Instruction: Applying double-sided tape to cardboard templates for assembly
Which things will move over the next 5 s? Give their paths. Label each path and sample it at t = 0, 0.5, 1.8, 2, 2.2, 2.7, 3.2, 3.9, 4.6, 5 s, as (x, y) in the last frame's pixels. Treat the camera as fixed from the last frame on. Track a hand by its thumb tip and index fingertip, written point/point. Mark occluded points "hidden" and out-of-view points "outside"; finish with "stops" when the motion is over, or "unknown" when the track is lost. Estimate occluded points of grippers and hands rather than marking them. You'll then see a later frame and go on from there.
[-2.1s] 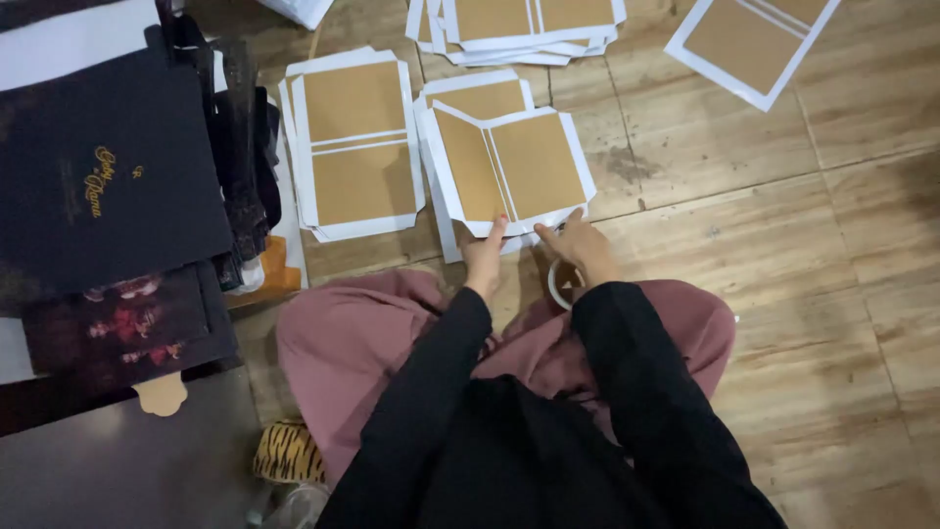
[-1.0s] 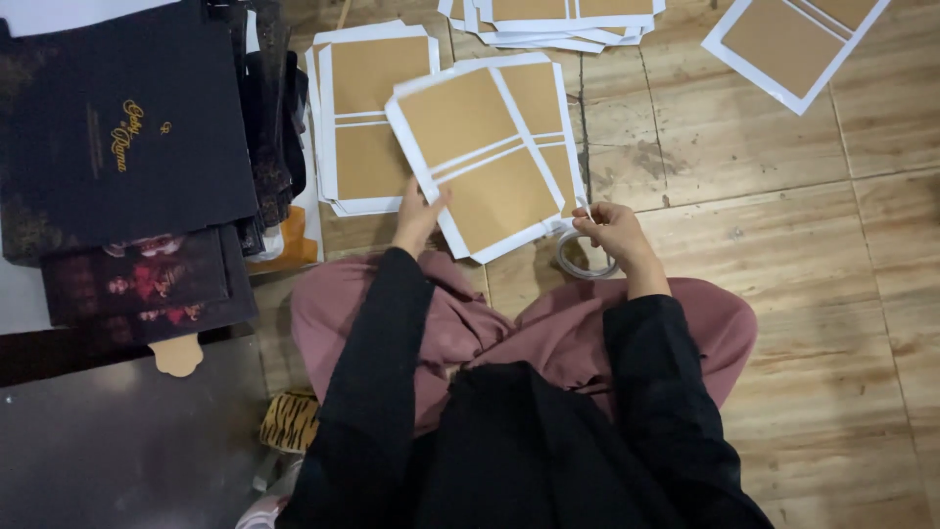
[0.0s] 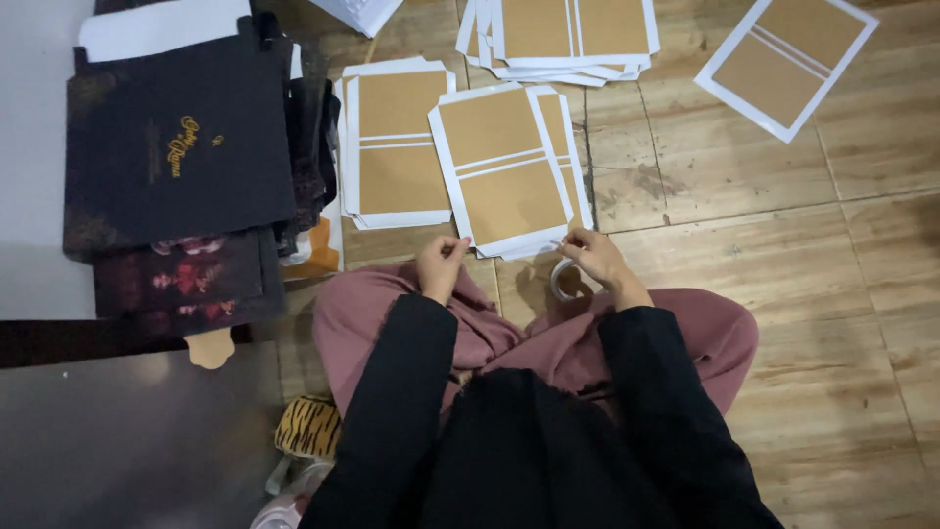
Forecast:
roll of double-sided tape: (574, 281) (582, 288) (529, 287) (525, 286) (526, 291) (532, 288) (531, 293) (528, 282) stops
left hand: (468, 243)/(460, 247) (478, 268)/(472, 261) (496, 263)/(492, 242) (495, 263)/(499, 251) (500, 265)/(498, 264) (495, 268)/(495, 271) (484, 260)/(480, 259) (478, 270)/(474, 269) stops
right hand: (562, 250)/(564, 249) (568, 274)/(575, 267) (515, 261)/(519, 267) (517, 264)/(518, 268) (516, 270)/(516, 271) (516, 268)/(517, 264) (508, 267)/(513, 265) (504, 257)/(508, 252) stops

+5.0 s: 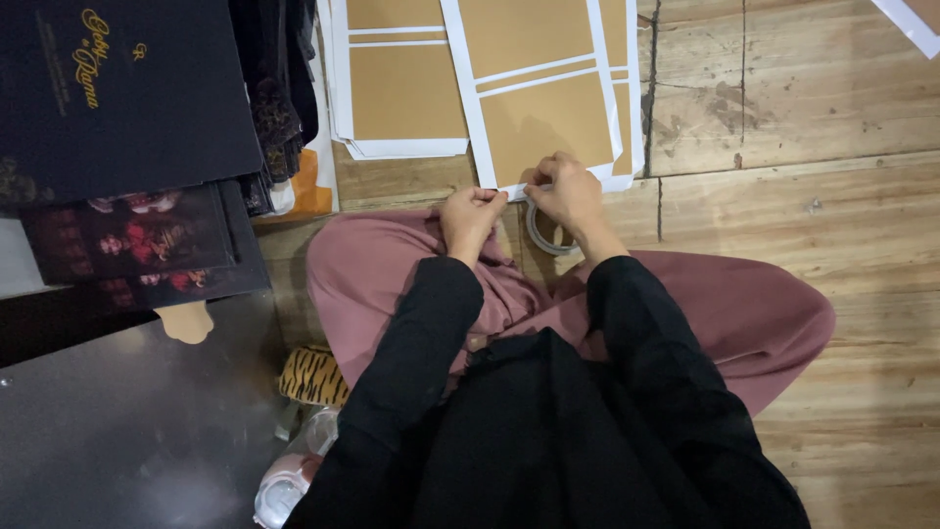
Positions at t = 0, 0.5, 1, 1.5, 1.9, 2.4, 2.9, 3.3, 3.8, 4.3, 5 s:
roll of double-sided tape: (554, 226) (552, 229) (543, 232) (589, 210) (628, 199) (633, 205) (632, 206) (632, 206) (625, 207) (622, 207) (604, 211)
left hand: (504, 201)/(495, 200) (512, 196)/(494, 200) (505, 195)/(492, 199) (502, 195)/(488, 200) (504, 196)/(488, 201) (503, 198)/(488, 203) (504, 196)/(486, 203) (502, 196)/(486, 203) (547, 214)/(509, 173) (579, 235)/(578, 184) (576, 176)/(601, 150)
right hand: (530, 193)/(539, 190) (532, 192)/(537, 189) (526, 193)/(535, 188) (559, 189)/(573, 186) (598, 182)/(607, 173) (608, 174)/(615, 170) (614, 173)/(616, 171) (614, 171)/(616, 172) (609, 166)/(613, 168) stops

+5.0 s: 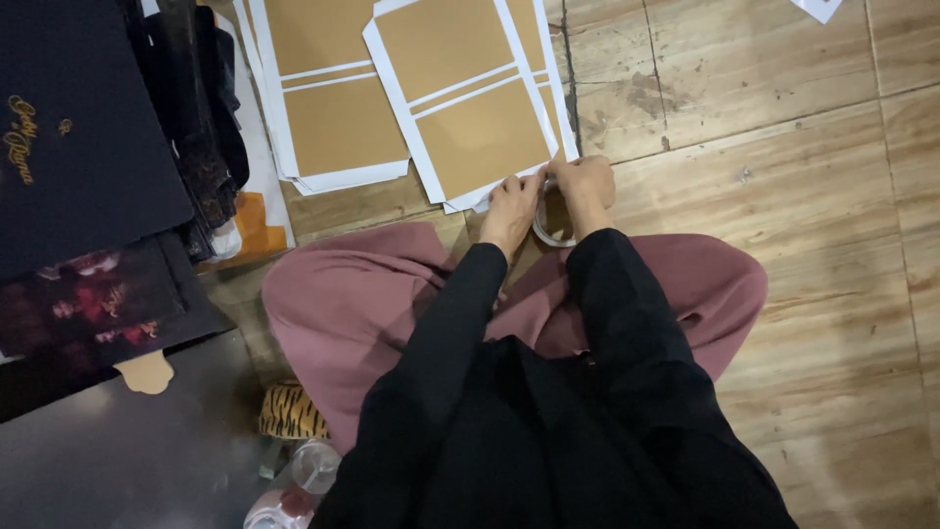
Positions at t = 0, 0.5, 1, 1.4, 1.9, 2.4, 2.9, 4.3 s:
brown and white cardboard template: (463, 91) (460, 97) (456, 99) (445, 78) (454, 103) (469, 47) (493, 111) (500, 122)
roll of double-sided tape: (558, 217) (569, 211) (557, 255) (573, 218) (581, 216) (570, 214) (553, 232) (473, 238)
left hand: (524, 188)/(542, 161) (473, 219)/(431, 184) (461, 188)/(437, 184) (404, 168)/(376, 149) (433, 181)/(413, 166) (450, 107)/(437, 92) (437, 168)/(417, 157) (426, 196)/(422, 190)
right hand: (560, 170)/(564, 172) (600, 145)/(592, 162) (520, 191)/(548, 183) (569, 199)/(569, 179) (574, 201)/(572, 181) (562, 188)/(564, 184) (534, 223)/(538, 216) (451, 205)/(455, 200)

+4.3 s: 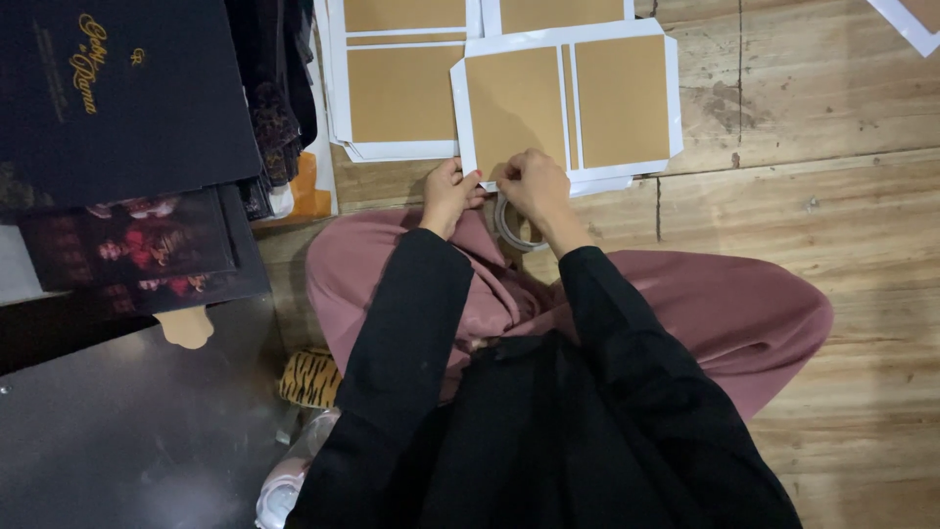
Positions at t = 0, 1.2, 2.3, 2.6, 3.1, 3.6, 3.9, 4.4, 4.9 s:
roll of double-sided tape: (521, 222) (523, 221) (556, 213) (623, 201) (665, 200) (668, 206) (679, 203) stops
left hand: (478, 172)/(474, 165) (482, 177)/(475, 166) (487, 189)/(474, 173) stops
right hand: (504, 184)/(508, 180) (506, 184)/(511, 183) (531, 185)/(536, 170) (591, 182)/(599, 174) (633, 177)/(639, 171) (639, 173)/(647, 168) (654, 171)/(661, 164) (665, 169)/(671, 166) (664, 168)/(670, 168)

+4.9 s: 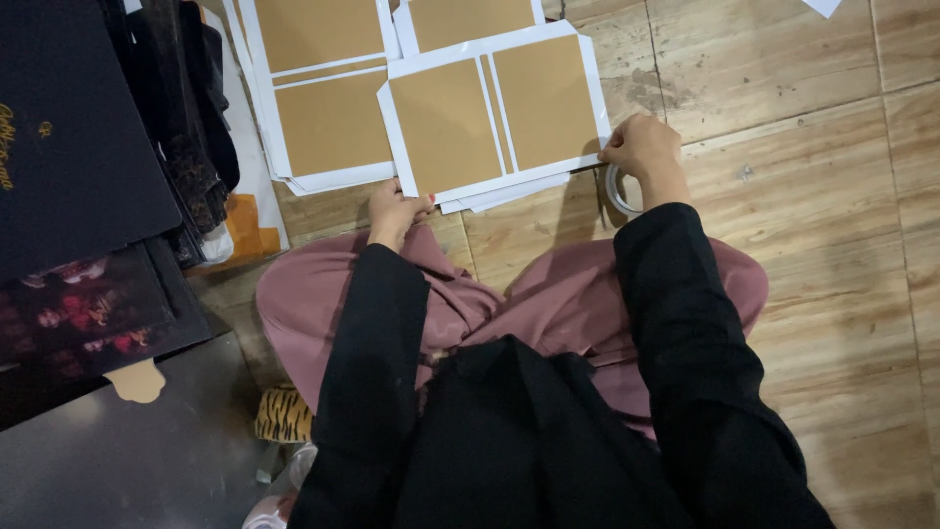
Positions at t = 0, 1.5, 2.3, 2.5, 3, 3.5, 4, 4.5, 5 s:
brown and white cardboard template: (493, 118) (492, 114) (456, 120) (453, 121) (447, 96) (434, 124) (308, 58) (321, 91) (321, 91)
roll of double-sided tape: (632, 188) (619, 191) (580, 219) (572, 218) (569, 201) (568, 237) (577, 230) (568, 217) (639, 155)
left hand: (430, 200)/(414, 188) (429, 203)/(413, 189) (547, 171)/(539, 184) (547, 176)/(543, 187) (535, 161)/(537, 173) (455, 184)/(439, 178) (278, 123)/(243, 111) (447, 182)/(415, 164) (457, 190)/(421, 162)
right hand: (608, 155)/(615, 153) (604, 154)/(609, 154) (560, 176)/(566, 180) (555, 173)/(562, 178) (581, 150)/(593, 159) (566, 161)/(577, 180) (561, 174)/(590, 160) (544, 167)/(568, 143) (640, 82)/(686, 68)

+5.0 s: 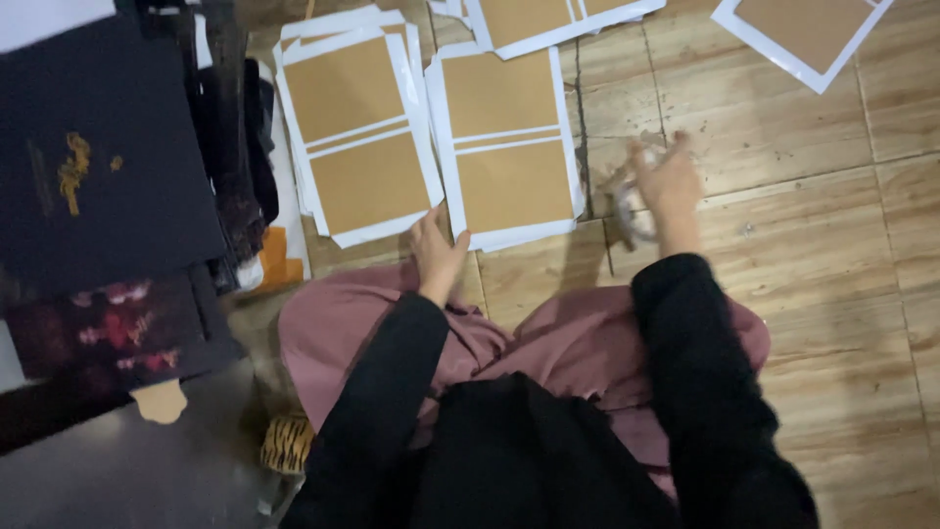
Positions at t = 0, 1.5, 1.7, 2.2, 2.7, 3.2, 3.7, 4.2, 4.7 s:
roll of double-sided tape: (637, 210) (699, 211) stops
stack of cardboard templates: (561, 19) outside outside outside (591, 152) (515, 297) (542, 407) (521, 322) (491, 175)
left hand: (468, 235)/(437, 208) (459, 93)/(450, 70) (459, 96)/(451, 73) (385, 89)/(414, 89) (459, 144)/(472, 149) (474, 243)/(453, 209) (480, 284)/(438, 247) (470, 228)/(431, 199) (463, 226)/(433, 203)
right hand: (637, 146)/(678, 136) outside/(571, 7) outside/(558, 2) (643, 38)/(658, 30) (675, 154)/(685, 121) (570, 247)/(606, 190) (579, 272)/(611, 231) (586, 229)/(622, 172) (547, 164)/(568, 152)

